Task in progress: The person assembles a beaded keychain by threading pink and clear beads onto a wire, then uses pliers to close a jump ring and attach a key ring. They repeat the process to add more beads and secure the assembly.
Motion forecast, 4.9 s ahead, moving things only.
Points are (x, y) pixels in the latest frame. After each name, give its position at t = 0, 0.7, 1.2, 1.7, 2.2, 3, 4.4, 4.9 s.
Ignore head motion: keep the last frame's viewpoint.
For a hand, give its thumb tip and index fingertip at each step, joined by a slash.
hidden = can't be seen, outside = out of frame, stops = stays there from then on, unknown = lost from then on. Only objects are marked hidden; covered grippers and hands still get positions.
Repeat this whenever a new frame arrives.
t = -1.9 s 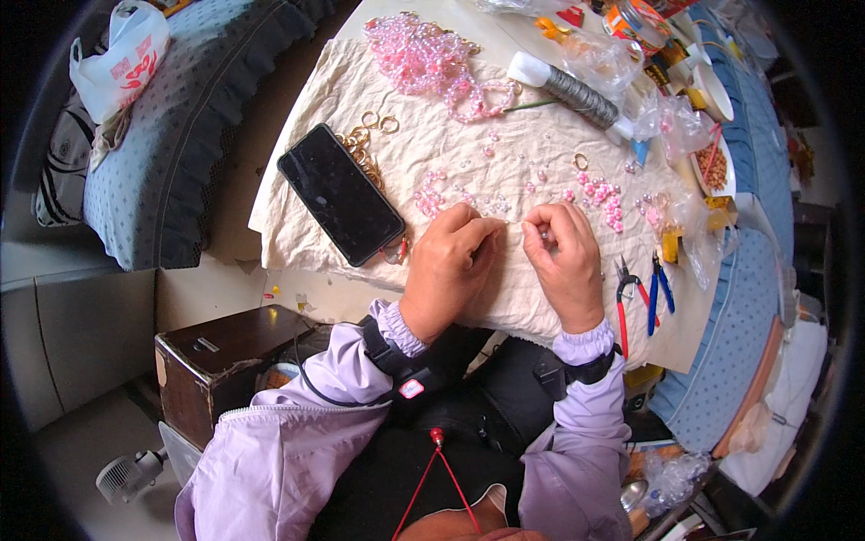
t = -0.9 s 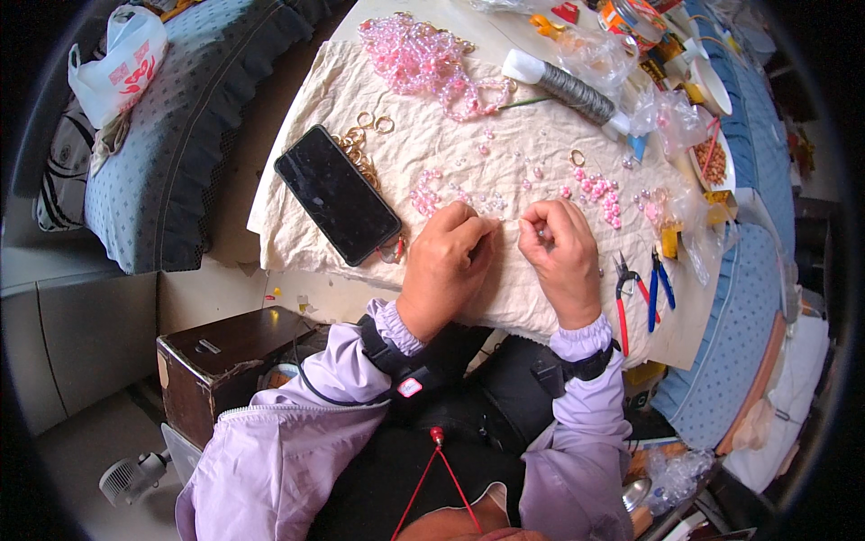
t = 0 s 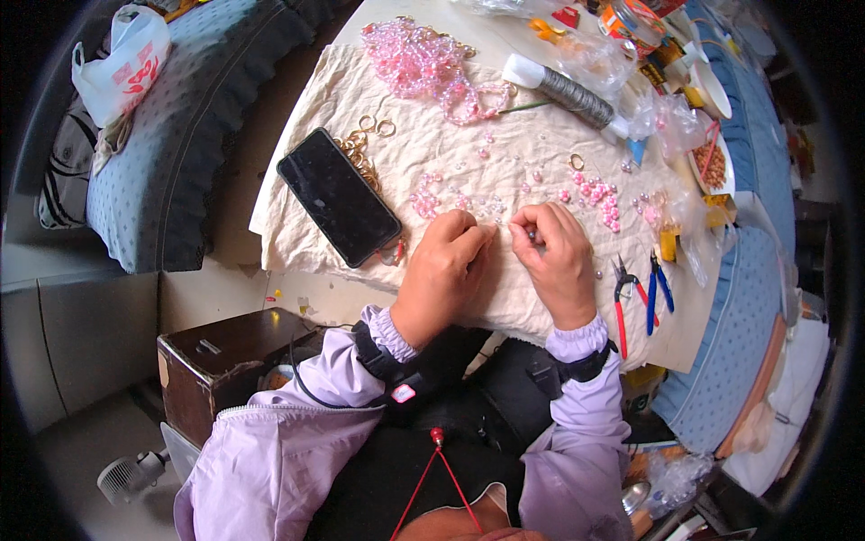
left hand: (488, 245)/(493, 229) (486, 249)/(494, 223) (484, 249)/(493, 224) (483, 249)/(495, 225) (482, 253)/(497, 225) (495, 241)/(495, 232) (463, 204)/(461, 189) (455, 211)/(457, 198)

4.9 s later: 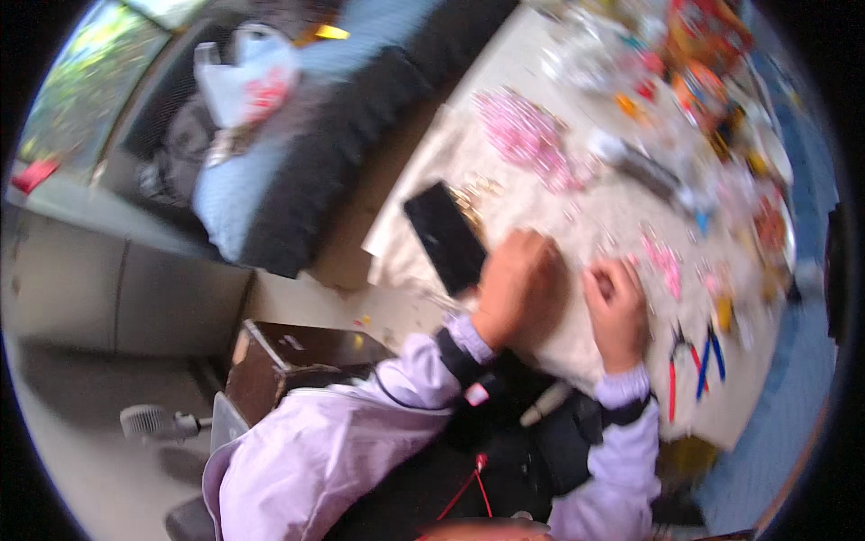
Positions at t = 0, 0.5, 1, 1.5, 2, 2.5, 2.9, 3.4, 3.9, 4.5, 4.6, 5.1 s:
left hand: (541, 265)/(545, 254) (533, 258)/(540, 243) (550, 285)/(552, 274) (551, 289)/(555, 277) (559, 286)/(562, 275) (561, 289)/(562, 280) (558, 290)/(560, 277) (558, 283)/(563, 272) (560, 283)/(565, 271) stops

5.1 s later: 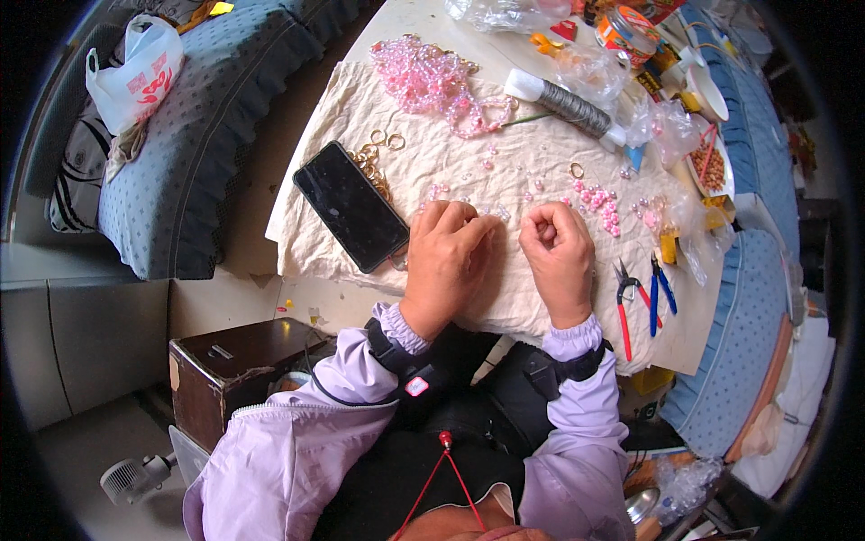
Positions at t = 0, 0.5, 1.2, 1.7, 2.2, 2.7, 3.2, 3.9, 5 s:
thin wire strung with beads: (545, 234) (543, 233) (539, 234) (539, 230) (523, 230) (570, 256) (528, 245) (523, 247) (503, 242)
left hand: (485, 238)/(495, 221) (486, 240)/(494, 224) (486, 238)/(494, 221) (494, 228)/(502, 212) (485, 227)/(489, 217) (481, 233)/(481, 226) (484, 243)/(484, 232) (452, 260)/(457, 243) (459, 244)/(461, 229)
right hand: (524, 222)/(534, 224) (521, 221)/(532, 222) (521, 223)/(531, 225) (518, 222)/(524, 220) (515, 226)/(521, 215) (620, 229)/(624, 216) (508, 238)/(516, 234) (498, 238)/(507, 235) (485, 239)/(489, 232)

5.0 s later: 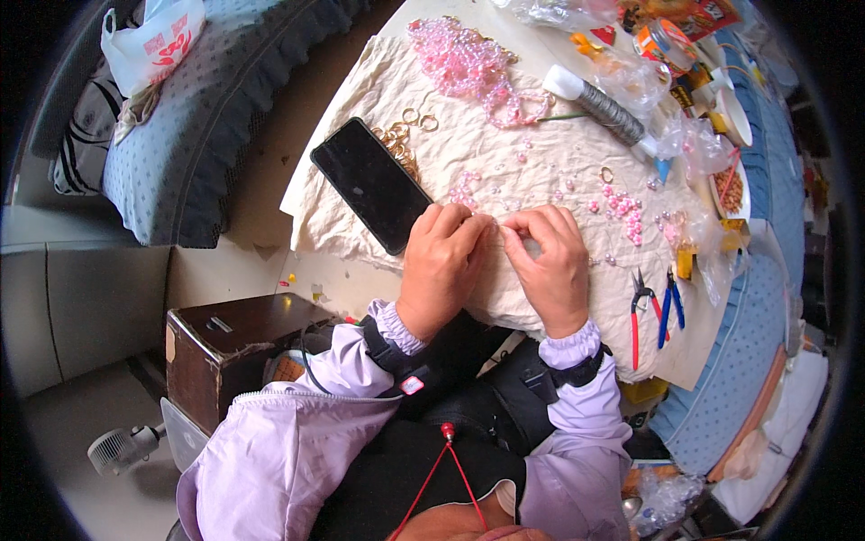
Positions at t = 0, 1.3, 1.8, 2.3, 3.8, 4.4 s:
thin wire strung with beads: (527, 238) (543, 251) (542, 253) (543, 253) (565, 249) (601, 255)
left hand: (482, 235)/(487, 220) (485, 246)/(489, 234) (487, 247)/(490, 234) (486, 246)/(492, 233) (540, 223)/(545, 219) (576, 200)/(575, 189)
right hand: (510, 232)/(514, 226) (522, 242)/(528, 237) (521, 243)/(529, 238) (521, 246)/(529, 239) (547, 242)/(555, 237) (538, 242)/(548, 238)

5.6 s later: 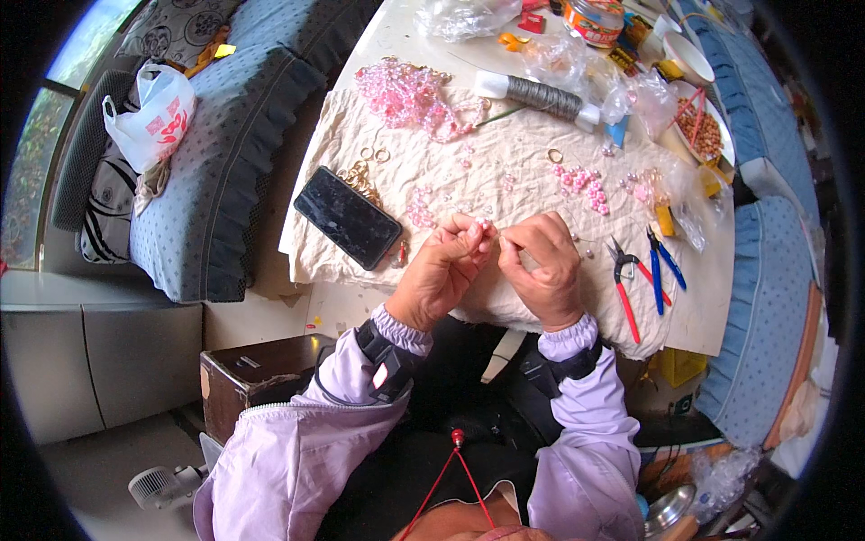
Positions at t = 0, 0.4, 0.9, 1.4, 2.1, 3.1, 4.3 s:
thin wire strung with beads: (522, 249) (521, 248) (519, 241) (514, 237) (503, 245) (515, 226) (487, 212)
left hand: (470, 225)/(478, 229) (472, 227)/(477, 231) (482, 232)/(481, 230) (476, 241)/(483, 231) (467, 249)/(465, 239) (459, 241)/(462, 225) (465, 235)/(470, 218)
right hand: (509, 239)/(507, 237) (507, 240)/(510, 237) (500, 237)/(504, 232) (498, 240)/(505, 231) (482, 246)/(485, 236) (501, 217)/(508, 213) (490, 210)/(489, 201)

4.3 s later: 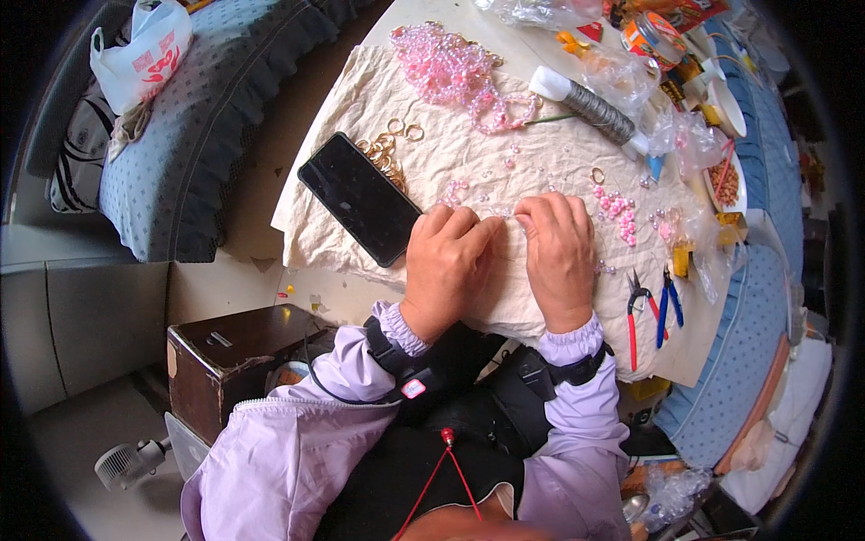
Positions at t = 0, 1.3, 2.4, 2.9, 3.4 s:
thin wire strung with beads: (519, 219) (584, 266) (520, 238) (542, 245) (539, 260)
left hand: (490, 238)/(499, 222) (474, 260)/(477, 251) (461, 233)/(466, 218) (495, 246)/(498, 232) (495, 250)/(499, 233)
right hand: (522, 217)/(524, 208) (490, 286)/(493, 251) (523, 245)/(526, 230) (542, 248)/(544, 235) (525, 256)/(529, 243)

